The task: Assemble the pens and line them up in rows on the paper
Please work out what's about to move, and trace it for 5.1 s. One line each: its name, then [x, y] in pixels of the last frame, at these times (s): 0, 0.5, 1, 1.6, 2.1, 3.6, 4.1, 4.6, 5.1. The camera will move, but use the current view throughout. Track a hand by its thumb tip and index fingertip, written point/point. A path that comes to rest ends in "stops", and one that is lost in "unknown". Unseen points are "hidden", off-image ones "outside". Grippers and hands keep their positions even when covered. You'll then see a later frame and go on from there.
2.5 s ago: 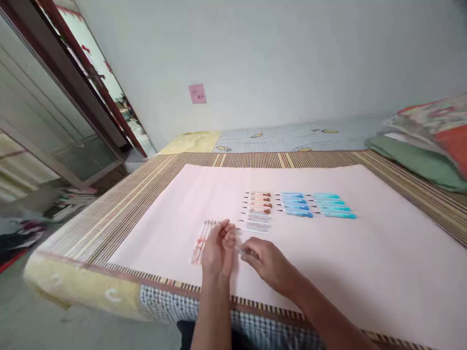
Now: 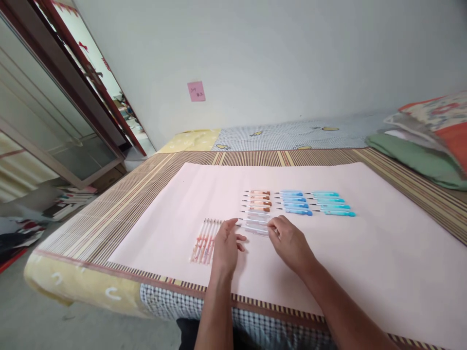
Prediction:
grey fountain pen: hidden hidden hidden [228, 244] [228, 244] [228, 244] [237, 242] [256, 272] [283, 323]
translucent grey pen cap: hidden hidden hidden [229, 232] [229, 232] [229, 232] [232, 231] [245, 259] [253, 296]
left hand: [239, 235]/[237, 221] [243, 239]/[239, 220] [241, 238]/[243, 222] [249, 239]/[256, 230] [215, 220]/[218, 218] [183, 229]/[182, 227] [187, 228]/[188, 227] [200, 262]/[204, 262] [245, 297]/[242, 278]
right hand: [272, 227]/[269, 232] [285, 231]/[277, 233] [269, 235]/[272, 233] [270, 234]/[271, 234] [285, 228]/[281, 230] [228, 277]/[226, 274] [245, 257]/[245, 255] [273, 282]/[273, 287] [297, 317]/[298, 315]

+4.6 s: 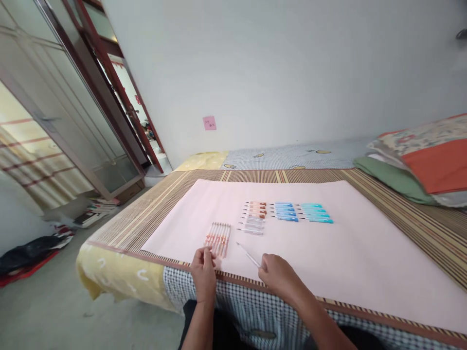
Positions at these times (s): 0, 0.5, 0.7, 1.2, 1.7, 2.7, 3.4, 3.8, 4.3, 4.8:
grey fountain pen: [250, 256] [259, 272] [268, 265] [281, 260] [282, 261] [287, 257] [280, 236] [269, 230] [261, 231] [259, 231]
translucent grey pen cap: [242, 248] [243, 260] [253, 261] [265, 263] [264, 263] [265, 254] [252, 233] [245, 227] [242, 224] [241, 224]
left hand: [210, 248]/[213, 250] [238, 259]/[239, 256] [248, 256]/[245, 254] [266, 264]/[260, 258] [258, 255]/[257, 260] [271, 255]/[262, 251] [257, 226]/[253, 240] [252, 226]/[250, 232] [248, 221]/[244, 231] [246, 221]/[243, 231]
right hand: [264, 269]/[264, 273] [273, 280]/[277, 284] [278, 264]/[280, 270] [276, 255]/[270, 256] [274, 256]/[269, 257] [277, 253]/[272, 252] [269, 234]/[266, 233] [261, 231]/[260, 230] [267, 225]/[257, 229] [256, 225]/[253, 239]

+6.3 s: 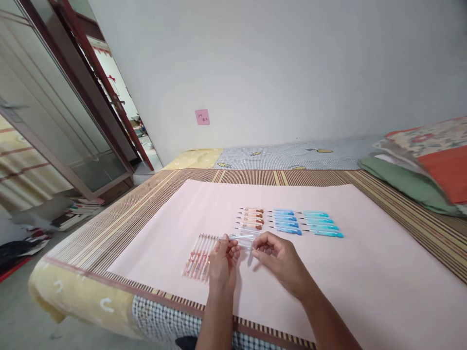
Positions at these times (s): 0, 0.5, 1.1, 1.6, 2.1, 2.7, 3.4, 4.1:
grey fountain pen: [244, 237] [245, 243] [255, 242] [276, 236] [256, 246] [251, 250] [255, 252] [258, 253]
translucent grey pen cap: [228, 247] [233, 254] [236, 255] [233, 257] [240, 262] [205, 258] stops
left hand: [229, 233]/[229, 238] [237, 235]/[234, 249] [241, 237]/[241, 236] [241, 238]/[241, 235] [250, 245]/[249, 237] [213, 240]/[214, 239] stops
right hand: [252, 250]/[253, 249] [249, 245]/[242, 242] [268, 246]/[260, 246] [277, 243]/[272, 246] [259, 248]/[251, 243] [253, 255]/[252, 256] [256, 256]/[260, 256] [258, 257]/[263, 258]

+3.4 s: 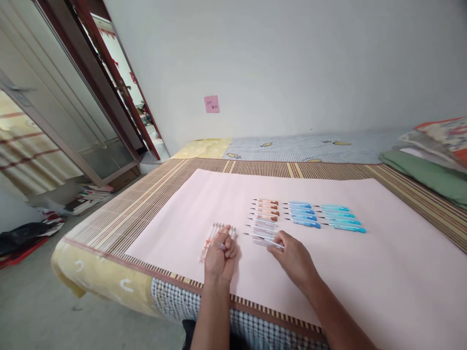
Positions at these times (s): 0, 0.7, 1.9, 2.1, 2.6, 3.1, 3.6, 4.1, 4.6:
grey fountain pen: [271, 242] [274, 243] [261, 241] [259, 245] [262, 250] [261, 248] stops
right hand: [272, 246]/[277, 247] [274, 247]/[280, 249] [266, 244]/[267, 250] [265, 246]/[264, 252] [272, 255]/[271, 258] [272, 251]/[273, 258] [268, 247]/[268, 253] [286, 249]/[281, 253] [282, 250]/[283, 256]

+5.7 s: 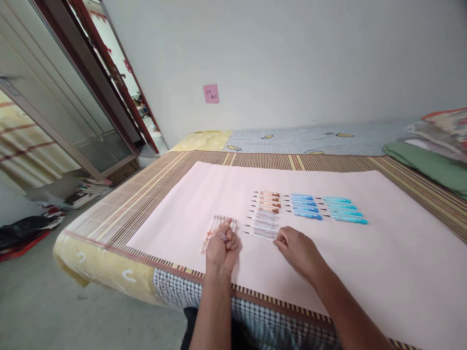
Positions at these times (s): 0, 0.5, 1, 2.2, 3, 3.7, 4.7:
translucent grey pen cap: [223, 236] [229, 236] [248, 243] [262, 239] [270, 243] stops
left hand: [231, 221]/[230, 222] [236, 220]/[237, 221] [258, 226]/[258, 232] [234, 219]/[236, 221] [270, 256]/[273, 250] [273, 259]/[273, 249] [276, 259]/[275, 250]
right hand: [279, 240]/[281, 246] [276, 232]/[276, 235] [250, 245]/[248, 246] [273, 241]/[270, 246] [284, 249]/[286, 249] [282, 243]/[281, 246] [281, 245]/[282, 247]

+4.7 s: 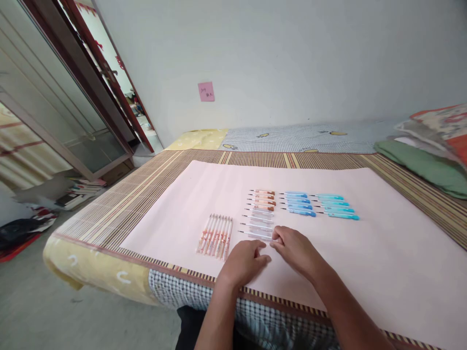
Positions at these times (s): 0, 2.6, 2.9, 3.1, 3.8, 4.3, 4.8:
pink patterned pen: [228, 239] [228, 239] [228, 239] [228, 239] [228, 239] [226, 236] [238, 268]
right hand: [275, 243]/[277, 245] outside outside outside outside outside outside

